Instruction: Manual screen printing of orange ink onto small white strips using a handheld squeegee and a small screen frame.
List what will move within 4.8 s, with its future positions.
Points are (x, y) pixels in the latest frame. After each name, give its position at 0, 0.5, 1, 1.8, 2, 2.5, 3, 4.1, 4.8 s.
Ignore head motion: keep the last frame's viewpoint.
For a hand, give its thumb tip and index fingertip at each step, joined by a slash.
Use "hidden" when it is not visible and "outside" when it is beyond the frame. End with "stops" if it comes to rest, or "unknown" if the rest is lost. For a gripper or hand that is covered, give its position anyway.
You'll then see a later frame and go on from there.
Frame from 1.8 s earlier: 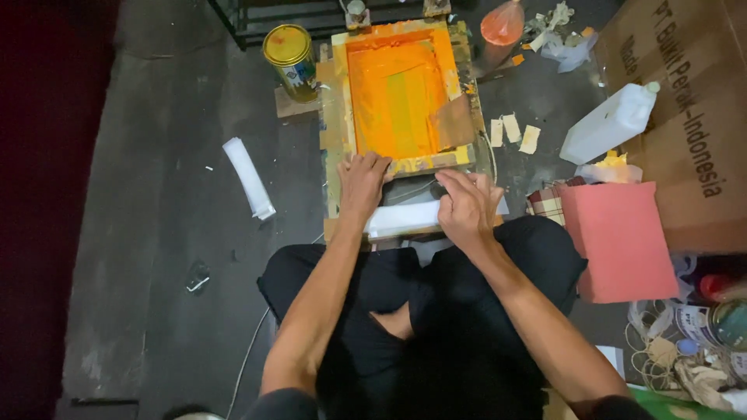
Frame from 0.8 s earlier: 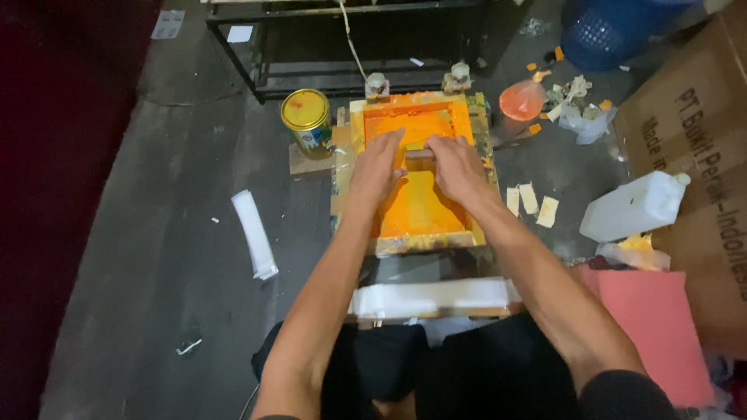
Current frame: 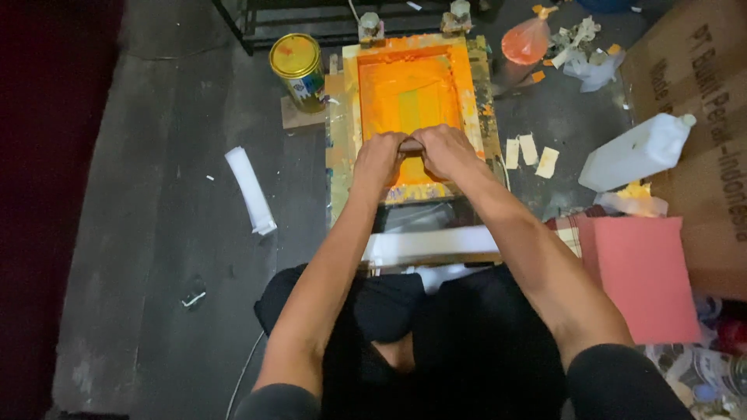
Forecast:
wooden squeegee: (411, 146) (412, 117) (408, 109) (413, 128) (409, 98) (405, 116) (411, 169) (407, 153) (410, 109)
left hand: (397, 153)/(404, 149) (392, 127)/(405, 119) (393, 121)/(400, 117) (392, 139)/(401, 133) (390, 111)/(402, 104) (389, 126)/(400, 118) (396, 175)/(403, 174) (393, 157)/(398, 158) (393, 117)/(404, 115)
right hand: (429, 150)/(429, 153) (433, 126)/(428, 125) (428, 119)/(423, 115) (429, 132)/(432, 136) (428, 103)/(427, 108) (425, 119)/(421, 124) (430, 173)/(427, 176) (426, 155)/(424, 159) (425, 110)/(420, 113)

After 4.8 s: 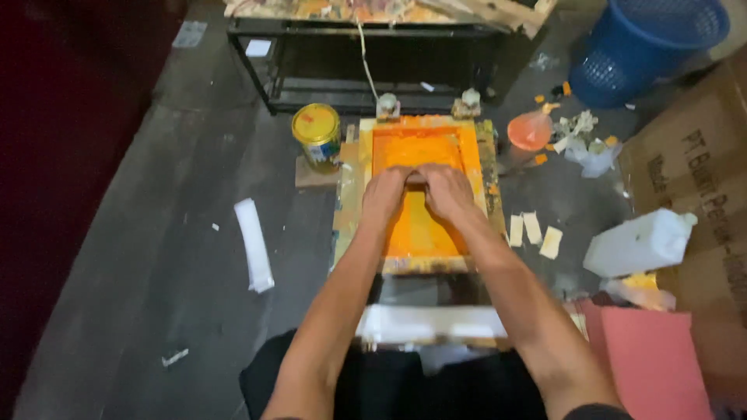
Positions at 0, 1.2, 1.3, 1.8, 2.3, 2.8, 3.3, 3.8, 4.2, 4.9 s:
wooden squeegee: (416, 178) (413, 183) (411, 175) (410, 190) (414, 226) (408, 164) (411, 213) (414, 204) (410, 170) (416, 226)
left hand: (398, 183)/(409, 183) (397, 189)/(404, 188) (396, 180)/(404, 179) (397, 194)/(404, 195) (395, 234)/(400, 234) (393, 169)/(397, 171) (396, 218)/(401, 220) (398, 208)/(404, 209) (397, 172)/(400, 174) (402, 231)/(408, 232)
right hand: (429, 180)/(424, 182) (430, 189)/(427, 192) (427, 181)/(425, 181) (426, 193)/(423, 197) (430, 231)/(429, 235) (424, 167)/(421, 170) (426, 220)/(425, 223) (434, 214)/(434, 220) (428, 171)/(423, 175) (432, 229)/(431, 235)

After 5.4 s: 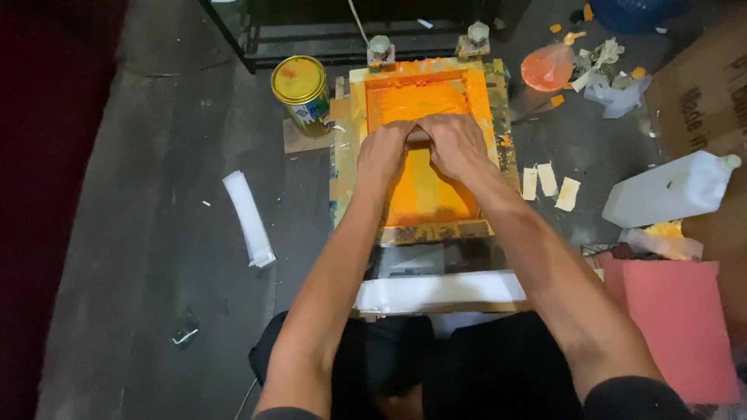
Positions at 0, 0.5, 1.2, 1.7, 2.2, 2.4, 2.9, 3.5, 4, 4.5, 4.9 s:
wooden squeegee: (418, 135) (419, 169) (420, 144) (418, 158) (423, 198) (426, 176) (421, 146) (423, 200) (416, 129) (417, 164) (423, 197)
left hand: (399, 144)/(409, 140) (404, 174)/(412, 169) (400, 150)/(410, 149) (403, 162)/(409, 164) (406, 206)/(410, 206) (404, 187)/(413, 187) (406, 152)/(413, 150) (406, 204)/(411, 209) (396, 139)/(410, 126) (400, 170)/(414, 158) (406, 202)/(416, 199)
right hand: (436, 138)/(431, 142) (437, 172)/(433, 177) (439, 148)/(436, 152) (439, 160)/(433, 163) (443, 200)/(444, 207) (446, 180)/(448, 186) (440, 152)/(430, 151) (444, 203)/(439, 207) (434, 132)/(424, 132) (435, 164)/(429, 168) (444, 200)/(440, 206)

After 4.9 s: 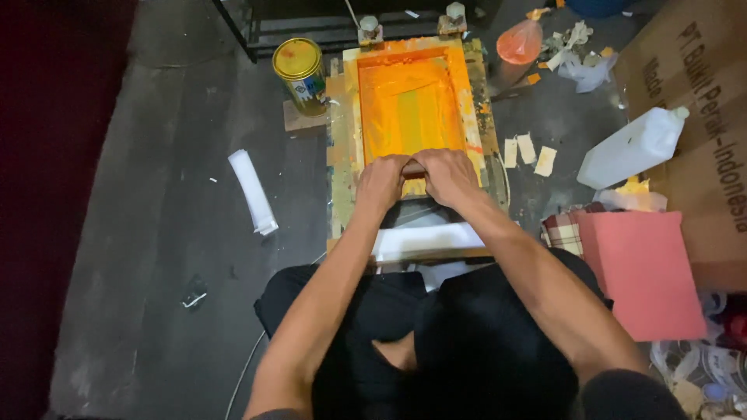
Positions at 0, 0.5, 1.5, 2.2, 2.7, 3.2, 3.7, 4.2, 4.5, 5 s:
wooden squeegee: (413, 169) (393, 56) (393, 113) (392, 109) (401, 160) (393, 68) (396, 153) (395, 117) (386, 59) (405, 132)
left hand: (398, 175)/(406, 172) (391, 113)/(395, 114) (392, 148)/(398, 144) (391, 143)/(399, 136) (393, 171)/(397, 171) (387, 115)/(392, 114) (390, 162)/(395, 164) (389, 150)/(398, 143) (388, 114)/(396, 112) (393, 157)/(396, 154)
right hand: (431, 170)/(428, 175) (423, 108)/(417, 110) (427, 140)/(424, 144) (422, 142)/(417, 142) (428, 169)/(429, 170) (423, 113)/(418, 112) (422, 158)/(424, 158) (428, 143)/(423, 143) (422, 108)/(416, 109) (428, 149)/(428, 151)

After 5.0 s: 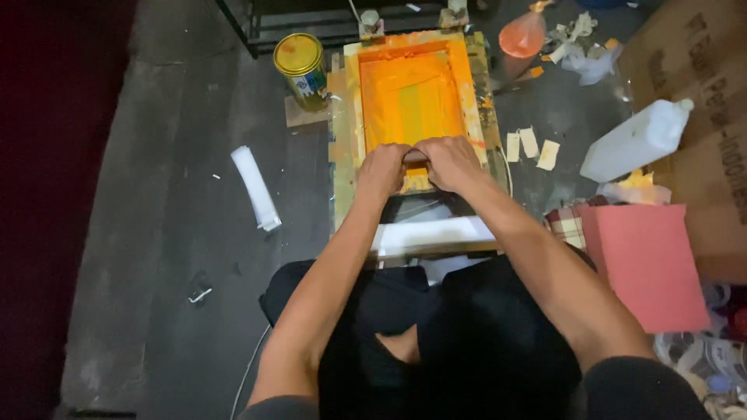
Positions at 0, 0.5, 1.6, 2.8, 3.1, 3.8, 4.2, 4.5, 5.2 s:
wooden squeegee: (414, 157) (479, 153) (495, 159) stops
wooden screen frame with orange ink: (412, 110) (412, 110) (423, 127) (419, 118) (421, 120) (425, 114) (423, 95) (417, 89) (418, 76)
left hand: (397, 168)/(401, 166) (401, 174)/(369, 149) (405, 189)/(361, 158) (374, 203)/(355, 179) (374, 199)/(357, 181) (368, 177)/(343, 155) (360, 153)/(336, 133) (353, 163)/(329, 147) (414, 196)/(414, 188)
right hand: (432, 161)/(433, 163) (463, 155)/(473, 135) (498, 165)/(498, 163) (503, 171)/(497, 176) (499, 177)/(493, 170) (486, 162)/(510, 138) (487, 129)/(520, 121) (488, 116)/(525, 114) (494, 93)/(523, 90)

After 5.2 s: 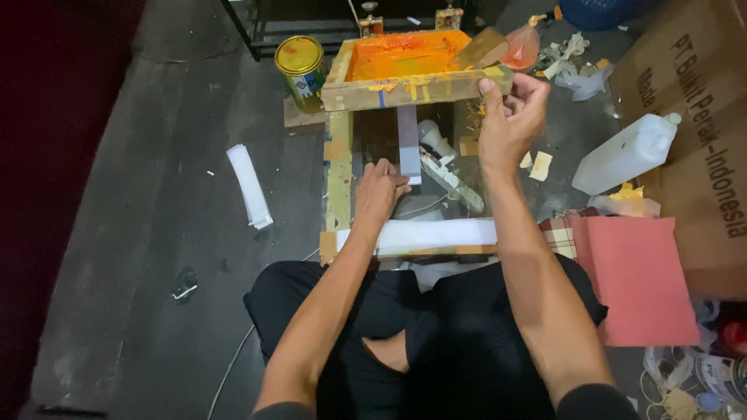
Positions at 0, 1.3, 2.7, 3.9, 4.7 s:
wooden screen frame with orange ink: (411, 62) (409, 61) (410, 92) (421, 112) (421, 112)
single white strip: (409, 142) (429, 141) (411, 187) (247, 151) (258, 184)
left hand: (406, 189)/(407, 180) (417, 184)/(410, 186) (396, 177)/(409, 165) (237, 177)/(225, 154) (257, 206)/(252, 206)
right hand: (484, 81)/(512, 79) (480, 81)/(511, 78) (474, 139)/(502, 129) (256, 153)/(258, 154) (276, 196)/(278, 194)

